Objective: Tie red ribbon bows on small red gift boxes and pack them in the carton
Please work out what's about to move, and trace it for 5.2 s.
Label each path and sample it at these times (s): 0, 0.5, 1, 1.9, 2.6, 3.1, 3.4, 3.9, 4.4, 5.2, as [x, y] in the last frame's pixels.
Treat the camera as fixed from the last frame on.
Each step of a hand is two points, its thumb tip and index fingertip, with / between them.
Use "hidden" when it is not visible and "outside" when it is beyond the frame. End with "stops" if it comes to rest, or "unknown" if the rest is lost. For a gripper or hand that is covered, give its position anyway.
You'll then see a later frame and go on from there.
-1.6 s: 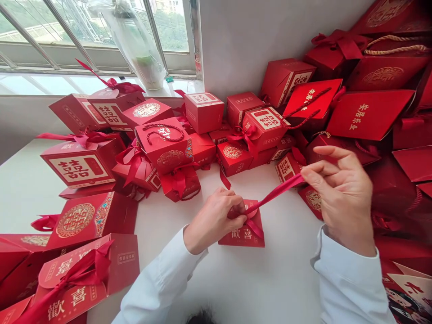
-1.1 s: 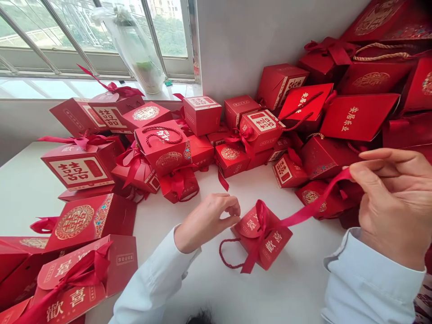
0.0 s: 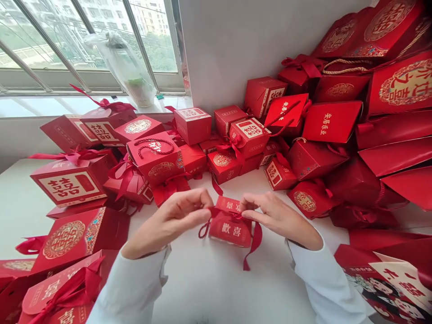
small red gift box: [231, 223] [226, 220] [227, 220] [226, 221] [223, 212] [219, 210] [221, 204] [224, 204] [223, 204] [225, 208]
red satin ribbon: [234, 216] [226, 214] [227, 214] [229, 215] [227, 206] [221, 203] [224, 198] [224, 197] [223, 197] [223, 204]
left hand: [210, 212]/[202, 222] [205, 214]/[213, 207] [188, 216]/[197, 226] [212, 208]/[212, 214] [206, 217]/[209, 219] [212, 207]/[204, 224] [221, 202]/[215, 212] [212, 190]/[210, 196] [218, 195]/[210, 207] [210, 216]/[201, 222]
right hand: [245, 212]/[246, 219] [241, 212]/[232, 203] [243, 208]/[236, 198] [241, 207]/[231, 203] [244, 203]/[235, 198] [230, 201]/[226, 203] [235, 200]/[232, 203] [236, 188]/[235, 189] [235, 193]/[234, 197] [238, 190]/[237, 196]

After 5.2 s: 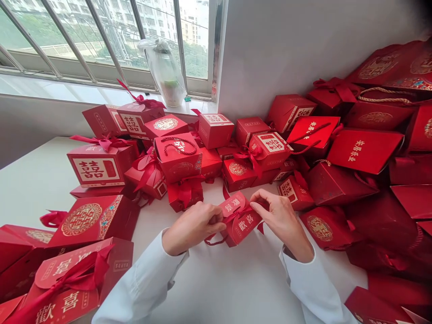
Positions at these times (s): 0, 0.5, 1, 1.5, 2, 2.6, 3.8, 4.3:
small red gift box: [238, 219] [241, 219] [240, 223] [237, 227] [238, 227] [238, 229] [239, 229] [236, 231]
red satin ribbon: [237, 214] [235, 218] [239, 215] [237, 219] [236, 220] [244, 211] stops
left hand: [222, 224]/[213, 229] [230, 224]/[220, 232] [234, 213]/[226, 222] [231, 221]/[220, 229] [231, 237]/[224, 240] [246, 214]/[249, 213] [242, 216]/[238, 210] [245, 219]/[241, 217]
right hand: [253, 202]/[252, 208] [259, 199]/[254, 201] [255, 209]/[249, 212] [246, 219]/[245, 218] [250, 214]/[247, 219] [251, 210]/[246, 207] [269, 198]/[264, 197] [270, 204]/[262, 195]

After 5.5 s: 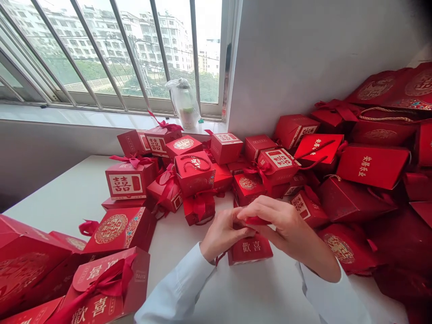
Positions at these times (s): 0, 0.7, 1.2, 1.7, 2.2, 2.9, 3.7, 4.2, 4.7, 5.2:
red satin ribbon: [252, 221] [255, 224] [255, 226] [252, 224] [250, 221] [246, 228] stops
left hand: [253, 232]/[249, 232] [255, 228]/[254, 230] [256, 226]/[254, 228] [254, 228]/[254, 226] [250, 229]/[254, 220] [241, 222]/[248, 217] [246, 228]/[246, 217] [244, 229]/[245, 214] [243, 226]/[237, 211] [236, 226]/[232, 213]
right hand: [250, 221]/[239, 223] [257, 231]/[260, 226] [262, 229]/[258, 217] [257, 229]/[249, 218] [259, 230]/[249, 218] [251, 227]/[246, 229] [251, 227]/[248, 231] [253, 225]/[249, 222] [252, 223]/[250, 216] [261, 219]/[257, 210]

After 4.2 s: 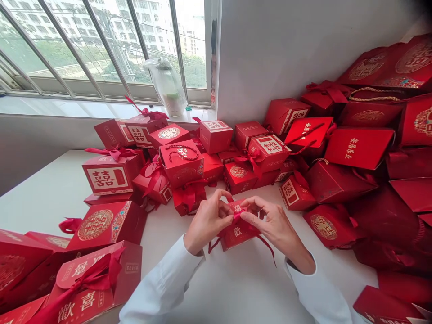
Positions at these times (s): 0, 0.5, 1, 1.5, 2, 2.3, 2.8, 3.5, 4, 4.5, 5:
left hand: [233, 217]/[234, 202] [232, 214]/[226, 200] [225, 215]/[222, 203] [221, 211]/[220, 204] [243, 212]/[244, 213] [236, 217]/[239, 220] [239, 216]/[237, 221] [232, 205]/[228, 215] [239, 203]/[232, 216] stops
right hand: [241, 213]/[238, 210] [241, 210]/[240, 204] [250, 206]/[246, 198] [251, 205]/[247, 198] [249, 212]/[242, 207] [251, 213]/[243, 210] [251, 212]/[244, 204] [248, 221]/[244, 204] [252, 217]/[245, 205] [239, 222]/[229, 232] [245, 239]/[233, 245]

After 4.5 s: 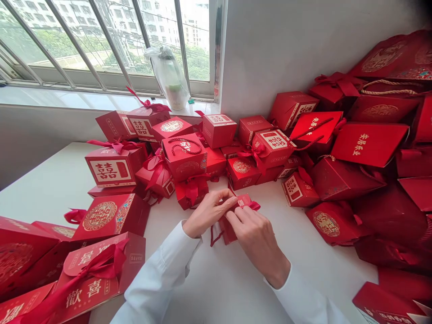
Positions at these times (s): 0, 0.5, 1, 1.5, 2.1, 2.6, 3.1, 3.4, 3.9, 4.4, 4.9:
red satin ribbon: [246, 207] [241, 215] [240, 214] [243, 207] [244, 210] [244, 211] [244, 207] [243, 206] [237, 212] stops
left hand: [242, 197]/[233, 210] [240, 195]/[233, 208] [243, 198]/[234, 207] [247, 204]/[233, 208] [244, 208]/[231, 210] [238, 212]/[228, 211] [243, 209]/[230, 211] [243, 208]/[230, 210] [238, 194]/[231, 206] [237, 192]/[235, 203] [238, 200]/[226, 214]
right hand: [242, 217]/[232, 226] [247, 233]/[236, 239] [252, 227]/[244, 223] [253, 204]/[248, 202] [256, 206]/[258, 196] [255, 204]/[260, 191] [253, 199]/[256, 183] [255, 197]/[255, 180] [246, 200]/[242, 199] [241, 207]/[238, 209] [242, 207]/[235, 207]

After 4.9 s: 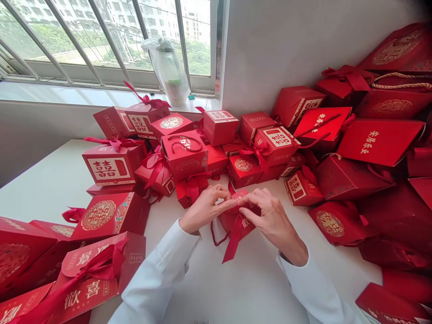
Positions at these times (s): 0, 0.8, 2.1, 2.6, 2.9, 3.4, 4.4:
red satin ribbon: [238, 212] [239, 211] [241, 210] [243, 205] [247, 200] [249, 200] [244, 201]
left hand: [240, 200]/[228, 214] [240, 196]/[233, 210] [233, 189]/[218, 204] [241, 196]/[228, 207] [247, 199]/[245, 199] [250, 199]/[244, 205] [247, 205]/[244, 194]
right hand: [243, 207]/[236, 207] [245, 206]/[239, 205] [252, 196]/[246, 194] [254, 197]/[251, 184] [256, 198]/[251, 179] [258, 197]/[248, 181] [256, 194]/[244, 184]

